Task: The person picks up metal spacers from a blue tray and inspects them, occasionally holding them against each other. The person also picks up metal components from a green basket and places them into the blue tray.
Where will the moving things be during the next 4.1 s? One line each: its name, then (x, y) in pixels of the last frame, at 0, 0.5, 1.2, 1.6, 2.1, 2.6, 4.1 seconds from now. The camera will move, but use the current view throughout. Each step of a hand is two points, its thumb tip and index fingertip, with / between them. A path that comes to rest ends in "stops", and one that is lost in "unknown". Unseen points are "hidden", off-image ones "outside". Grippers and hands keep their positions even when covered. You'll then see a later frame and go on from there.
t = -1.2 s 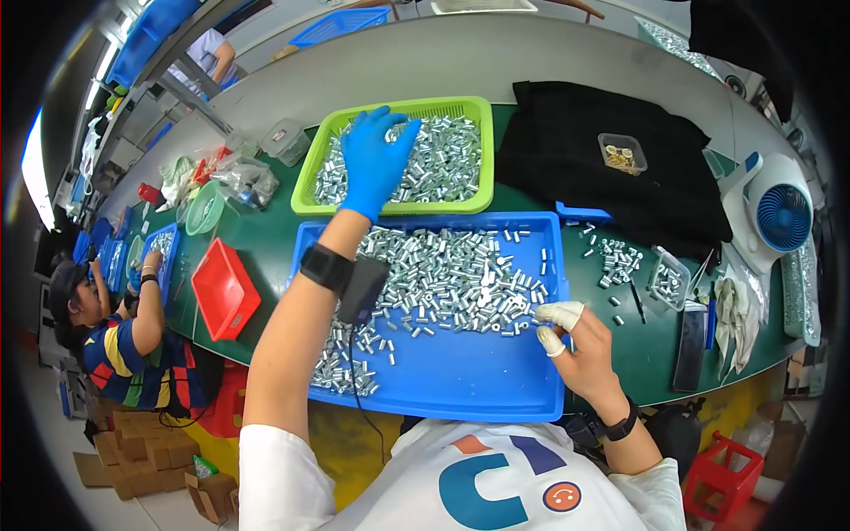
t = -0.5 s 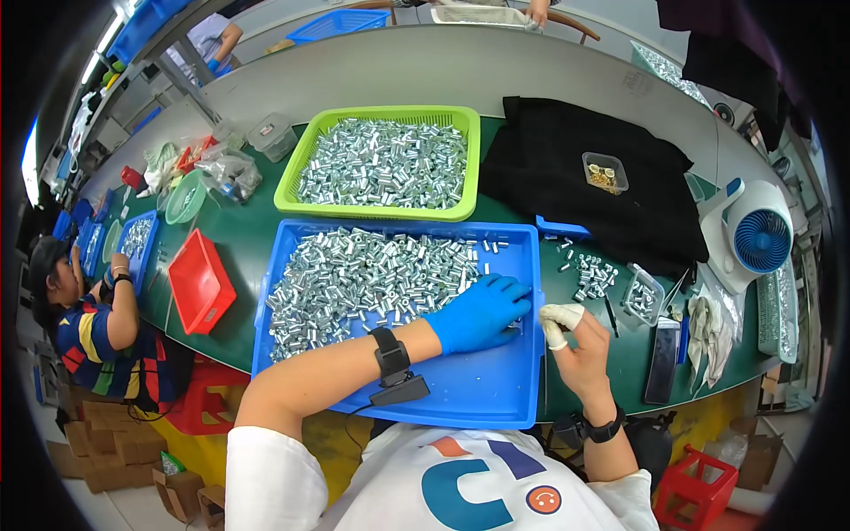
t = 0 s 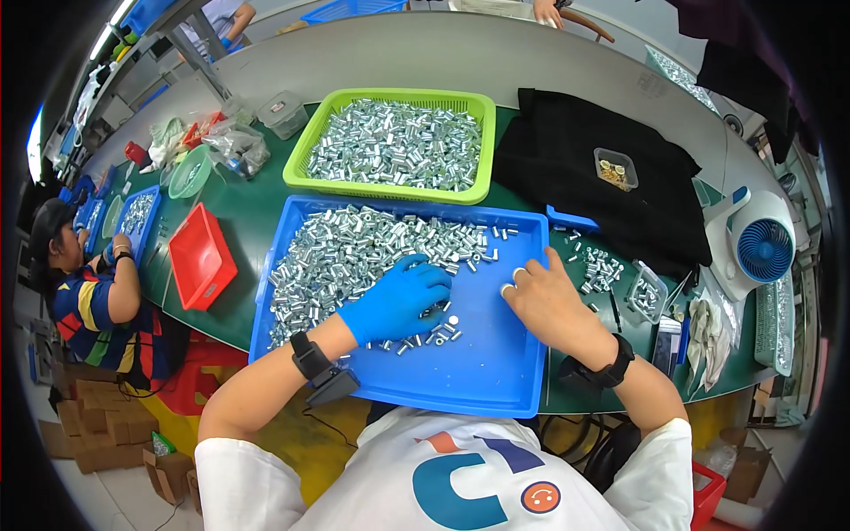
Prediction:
silver metal spacer: hidden hidden (430, 338) (442, 345) (448, 360) hidden hidden
silver metal spacer: hidden hidden hidden (472, 337) (461, 360) hidden hidden
left hand: (441, 316)/(446, 301) (450, 329)/(464, 308) (430, 345)/(435, 331) (438, 357)/(441, 339) (441, 367)/(449, 349) (428, 339)/(439, 335) (406, 332)/(424, 349)
right hand: (527, 299)/(522, 293) (511, 311)/(501, 305) (512, 318)/(500, 314) (479, 349)/(474, 333) (454, 368)/(456, 350) (462, 328)/(459, 308) (471, 341)/(464, 314)

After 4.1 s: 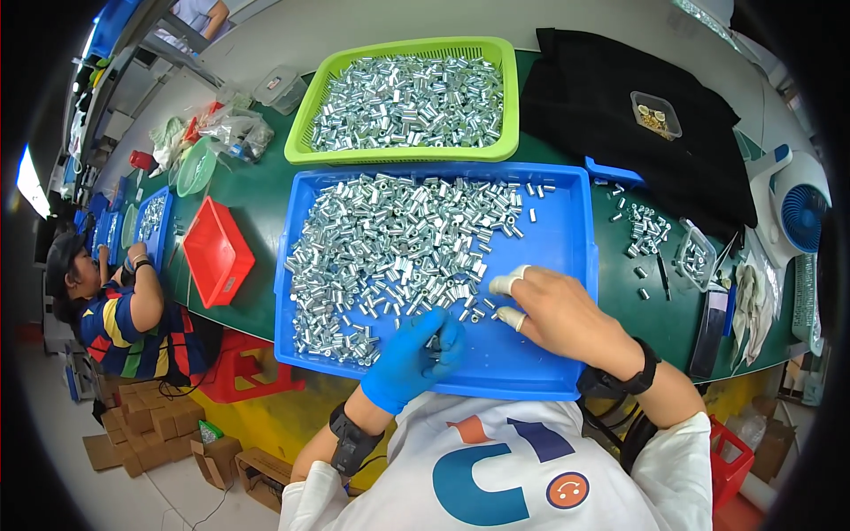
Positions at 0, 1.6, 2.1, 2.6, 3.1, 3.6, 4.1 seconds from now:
handful of silver metal spacers: (434, 342) (390, 344) (440, 329) (393, 319) (409, 333) (425, 346) (440, 358)
silver metal spacer: hidden hidden hidden (484, 318) (484, 318) (482, 332) (479, 350)
left hand: (435, 314)/(456, 332) (383, 338)/(403, 334) (456, 312)/(451, 315) (420, 296)/(436, 307) (448, 322)/(463, 309) (455, 330)/(459, 314) (465, 366)/(467, 348)
right hand: (509, 316)/(499, 287) (494, 326)/(493, 310) (494, 322)/(497, 311) (518, 312)/(511, 297) (510, 320)/(506, 306) (494, 330)/(486, 316) (481, 361)/(482, 339)

